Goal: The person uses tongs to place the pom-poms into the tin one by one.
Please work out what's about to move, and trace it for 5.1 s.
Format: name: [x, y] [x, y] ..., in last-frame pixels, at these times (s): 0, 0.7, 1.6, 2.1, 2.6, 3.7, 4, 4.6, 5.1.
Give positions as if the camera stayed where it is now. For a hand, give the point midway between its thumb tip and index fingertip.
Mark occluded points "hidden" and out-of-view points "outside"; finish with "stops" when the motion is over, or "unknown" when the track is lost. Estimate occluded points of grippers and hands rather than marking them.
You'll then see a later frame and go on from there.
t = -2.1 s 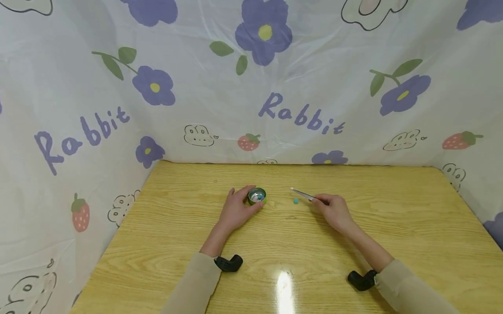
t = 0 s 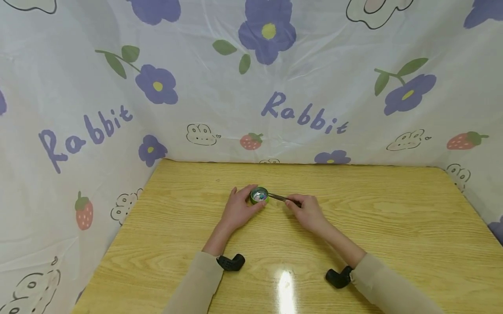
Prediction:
metal tweezers: [283, 199] [299, 197] [317, 201] [319, 204] [319, 203] [316, 206] [316, 206] [316, 204] [316, 202]
right hand: [277, 200] [292, 199] [311, 203] [312, 205] [312, 205] [311, 208] [312, 207] [312, 206] [310, 202]

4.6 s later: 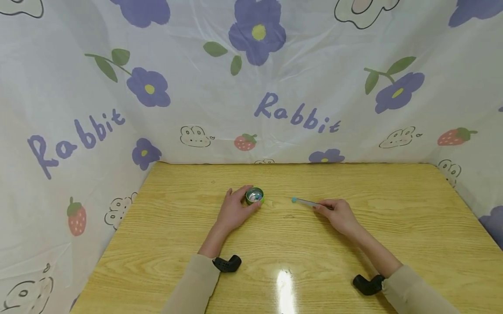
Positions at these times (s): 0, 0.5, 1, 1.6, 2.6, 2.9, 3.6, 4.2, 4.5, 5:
metal tweezers: [311, 203] [311, 201] [305, 197] [294, 193] [286, 195] [285, 195] [282, 195] [277, 196] stops
turquoise pom-pom: [294, 200] [294, 196] [287, 192] [277, 188] [267, 189] [266, 189] [264, 189] [259, 190] [259, 194] [257, 196]
right hand: [307, 205] [305, 202] [299, 198] [289, 195] [280, 197] [279, 198] [276, 197] [271, 198] stops

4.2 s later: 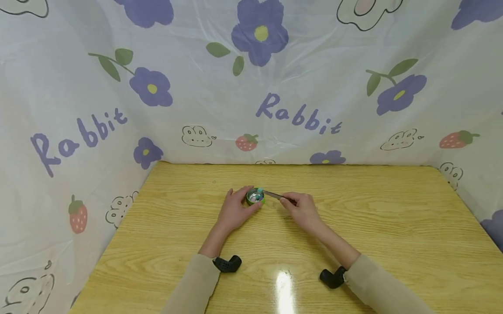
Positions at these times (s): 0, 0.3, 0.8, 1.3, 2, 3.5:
metal tweezers: [277, 196] [276, 198] [275, 199] [283, 197] [304, 194] [328, 203]
right hand: [272, 198] [269, 200] [269, 201] [278, 199] [298, 196] [325, 205]

